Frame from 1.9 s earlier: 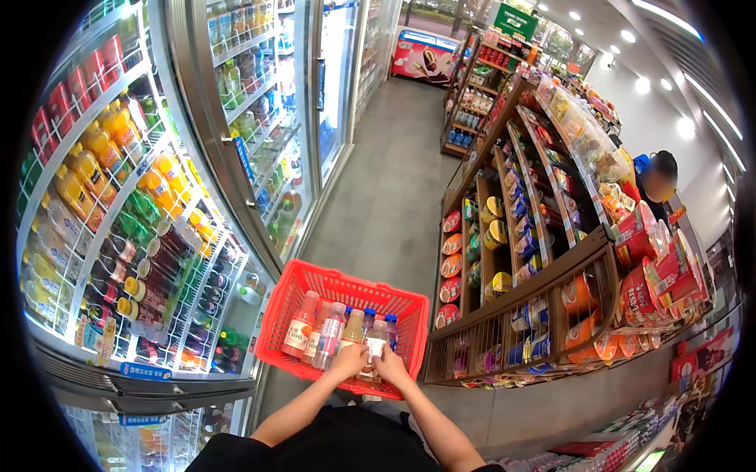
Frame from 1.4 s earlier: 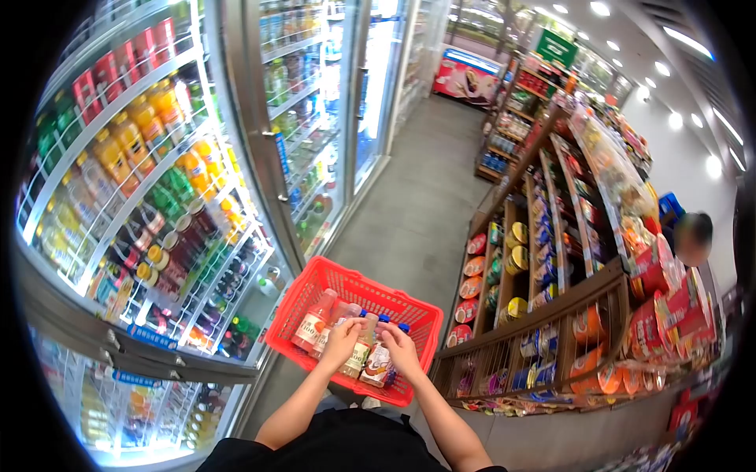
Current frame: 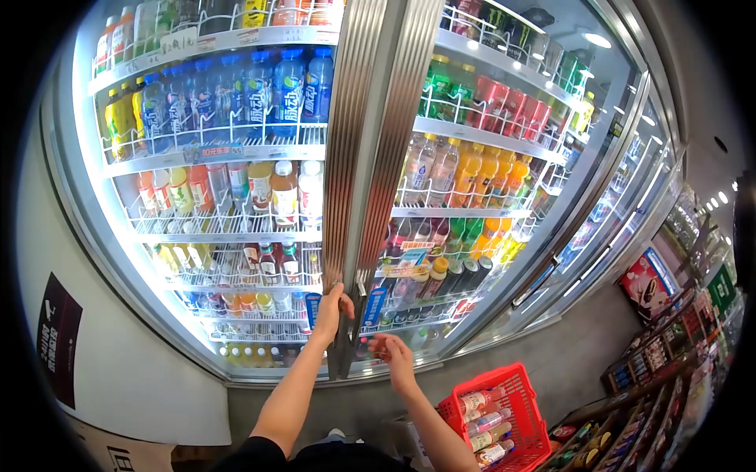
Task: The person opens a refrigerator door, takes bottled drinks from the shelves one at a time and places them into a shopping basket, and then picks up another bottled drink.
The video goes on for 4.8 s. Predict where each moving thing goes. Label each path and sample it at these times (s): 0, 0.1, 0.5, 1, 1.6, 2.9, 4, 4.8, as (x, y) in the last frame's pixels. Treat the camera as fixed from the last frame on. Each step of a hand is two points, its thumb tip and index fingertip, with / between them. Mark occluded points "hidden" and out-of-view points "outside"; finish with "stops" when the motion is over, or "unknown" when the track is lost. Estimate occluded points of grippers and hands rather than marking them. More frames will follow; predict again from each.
glass refrigerator door: (219, 201) (219, 197) (217, 206) (208, 223) (170, 343) (107, 388) (59, 285) (59, 285)
left hand: (337, 283)/(348, 312) (339, 285)/(344, 313) (336, 286)/(332, 311) (335, 333)/(333, 355) (300, 437)/(332, 451) (242, 467)/(278, 459) (144, 408)/(169, 415) (218, 288)/(232, 285)
right hand: (390, 340)/(376, 336) (390, 339)/(377, 336) (382, 359)/(370, 355) (397, 357)/(380, 355) (403, 417)/(382, 414) (362, 434)/(342, 427) (247, 387)/(234, 380) (275, 286)/(271, 276)

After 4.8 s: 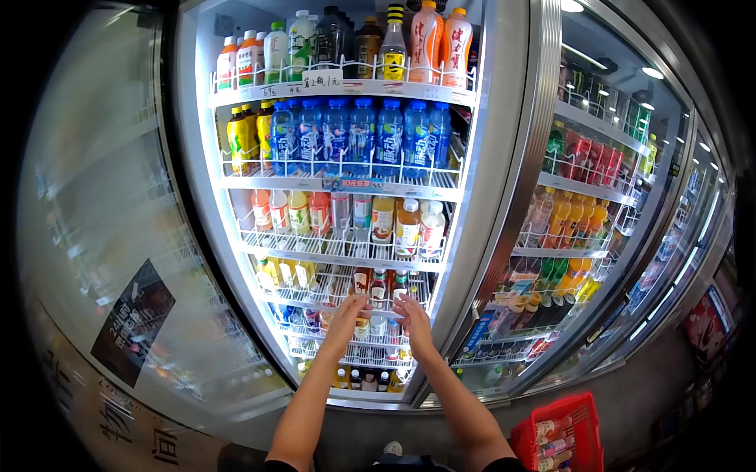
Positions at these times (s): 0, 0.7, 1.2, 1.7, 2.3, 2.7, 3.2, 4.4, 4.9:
amber tea bottle with white and yellow label: (408, 229) (408, 229) (408, 226) (407, 231) (415, 287) (444, 339) (485, 412) outside outside
left hand: (359, 300)/(369, 300) (386, 231)/(392, 228) (395, 224)/(398, 224) (403, 238)/(397, 220) (409, 292)/(404, 275) (430, 344)/(430, 322) (479, 413)/(483, 391) (574, 470)/(576, 465) (572, 469)/(569, 469)
right hand: (408, 304)/(400, 296) (422, 235)/(422, 227) (413, 240)/(421, 227) (421, 251)/(425, 230) (426, 306)/(437, 281) (450, 358)/(466, 334) (490, 432)/(511, 412) outside outside

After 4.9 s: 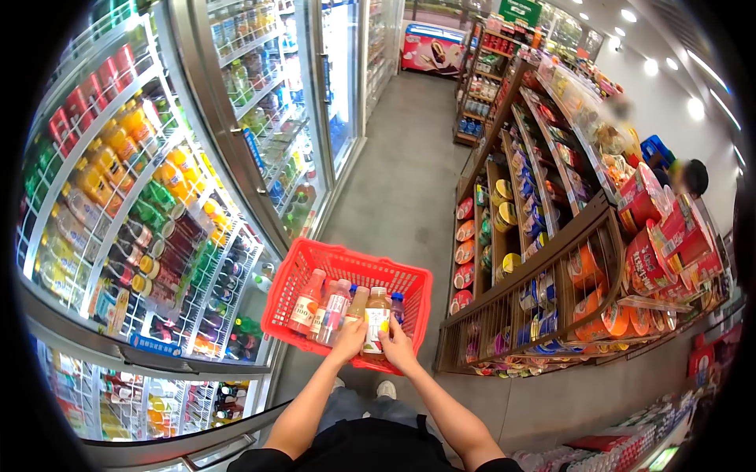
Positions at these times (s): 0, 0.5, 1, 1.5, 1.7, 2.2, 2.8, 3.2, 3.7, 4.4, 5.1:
amber tea bottle with white and yellow label: (377, 321) (396, 320) (401, 320) (402, 323) (402, 323) (402, 323) (402, 323) hidden hidden hidden hidden
left hand: (365, 323)/(366, 319) (388, 323)/(388, 320) (388, 329)/(388, 320) (356, 315)/(358, 309) (326, 319)/(330, 311) (210, 369)/(207, 360) (114, 377)/(130, 374) (114, 376)/(133, 386) (128, 386)/(143, 384) (187, 470)/(201, 466) (158, 466)/(161, 457)
right hand: (380, 332)/(392, 313) (393, 333)/(412, 318) (389, 332)/(396, 321) (374, 323)/(373, 310) (354, 323)/(349, 312) (241, 356)/(233, 348) (150, 382)/(145, 379) (143, 397)/(139, 395) (147, 372)/(144, 371) (176, 417)/(173, 419) (171, 434)/(169, 436)

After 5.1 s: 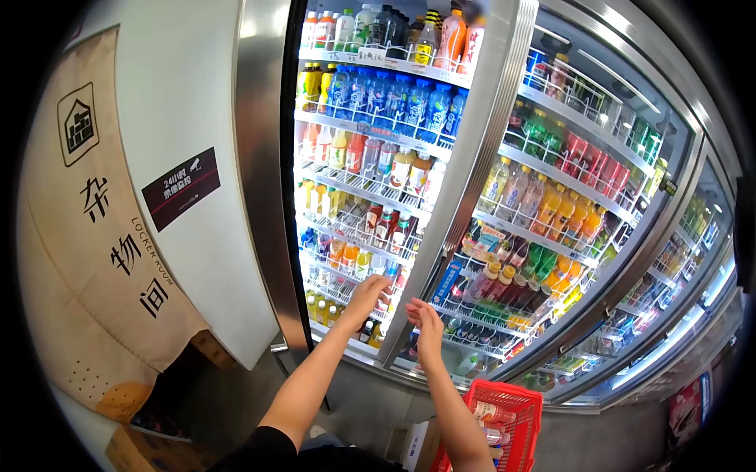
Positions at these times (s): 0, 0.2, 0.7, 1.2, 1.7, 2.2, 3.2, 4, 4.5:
clear bottle with white and red label: (435, 183) (435, 183) (435, 183) (435, 183) (435, 183) (434, 183) (413, 176) (400, 246) (437, 309)
left hand: (386, 280)/(390, 286) (367, 280)/(374, 288) (295, 269)/(305, 277) (359, 231)/(365, 237) (391, 182)/(401, 188) (422, 166)/(429, 172) (408, 182)/(404, 170) (388, 234)/(397, 227) (426, 296)/(433, 286)
right hand: (423, 309)/(413, 301) (408, 293)/(399, 287) (383, 273)/(374, 267) (392, 250)/(387, 245) (414, 191)/(424, 184) (436, 178)/(447, 181) (418, 184)/(426, 172) (401, 254)/(421, 238) (439, 317)/(459, 302)

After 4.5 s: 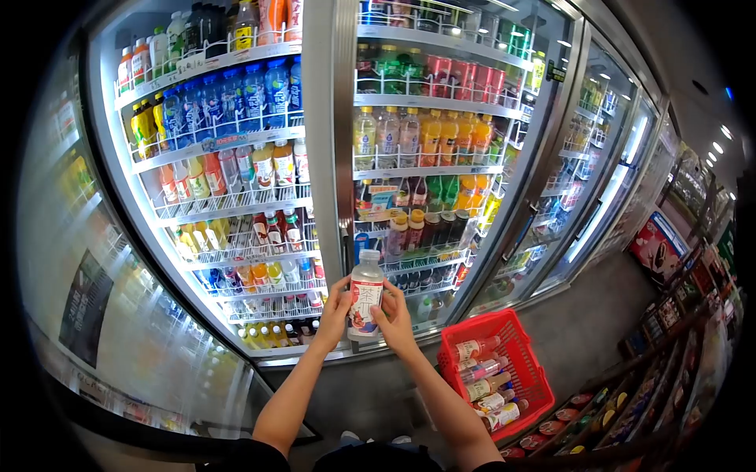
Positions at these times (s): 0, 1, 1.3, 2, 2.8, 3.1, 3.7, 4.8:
glass refrigerator door: (94, 301) (94, 301) (94, 301) (94, 301) (94, 301) (94, 301) (94, 301) (228, 183)
clear bottle with white and red label: (366, 297) (489, 359) (485, 349) stops
left hand: (348, 293)/(350, 278) (492, 351)/(491, 344) (491, 337)/(489, 341) (480, 346)/(486, 342) (490, 330)/(495, 329) (442, 334)/(448, 331) (338, 290)/(334, 283) (323, 231)/(325, 249)
right hand: (372, 308)/(384, 281) (498, 363)/(508, 353) (492, 349)/(503, 344) (490, 350)/(499, 347) (506, 346)/(502, 340) (480, 334)/(473, 328) (402, 291)/(391, 288) (370, 261)/(359, 260)

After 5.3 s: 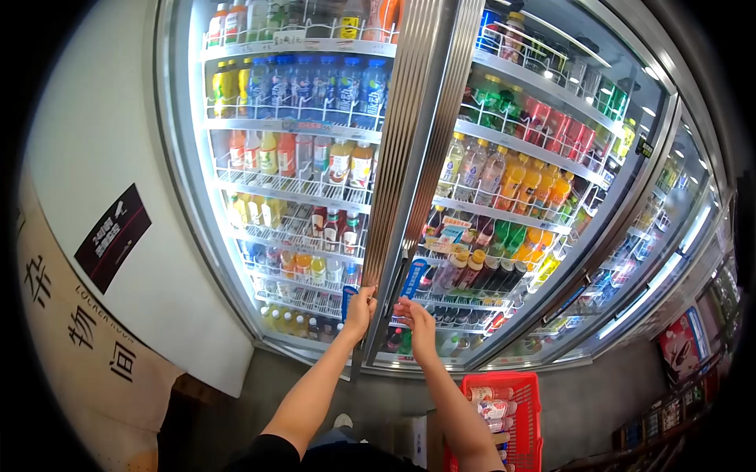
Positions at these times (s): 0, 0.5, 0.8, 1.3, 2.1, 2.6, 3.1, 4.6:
glass refrigerator door: (295, 183) (260, 211) (240, 239) (183, 237) (111, 266) stops
left hand: (369, 286)/(362, 310) (318, 357)/(323, 377) (266, 402)/(258, 404) (282, 383)/(282, 379) (228, 307)/(235, 308) (231, 265)/(236, 268) (232, 237)/(237, 235) (237, 228)/(225, 217)
right hand: (415, 305)/(401, 301) (392, 346)/(376, 342) (338, 363)/(322, 358) (268, 402)/(261, 397) (259, 312)/(253, 312) (278, 265)/(273, 267) (263, 235)/(257, 236) (243, 221)/(239, 210)

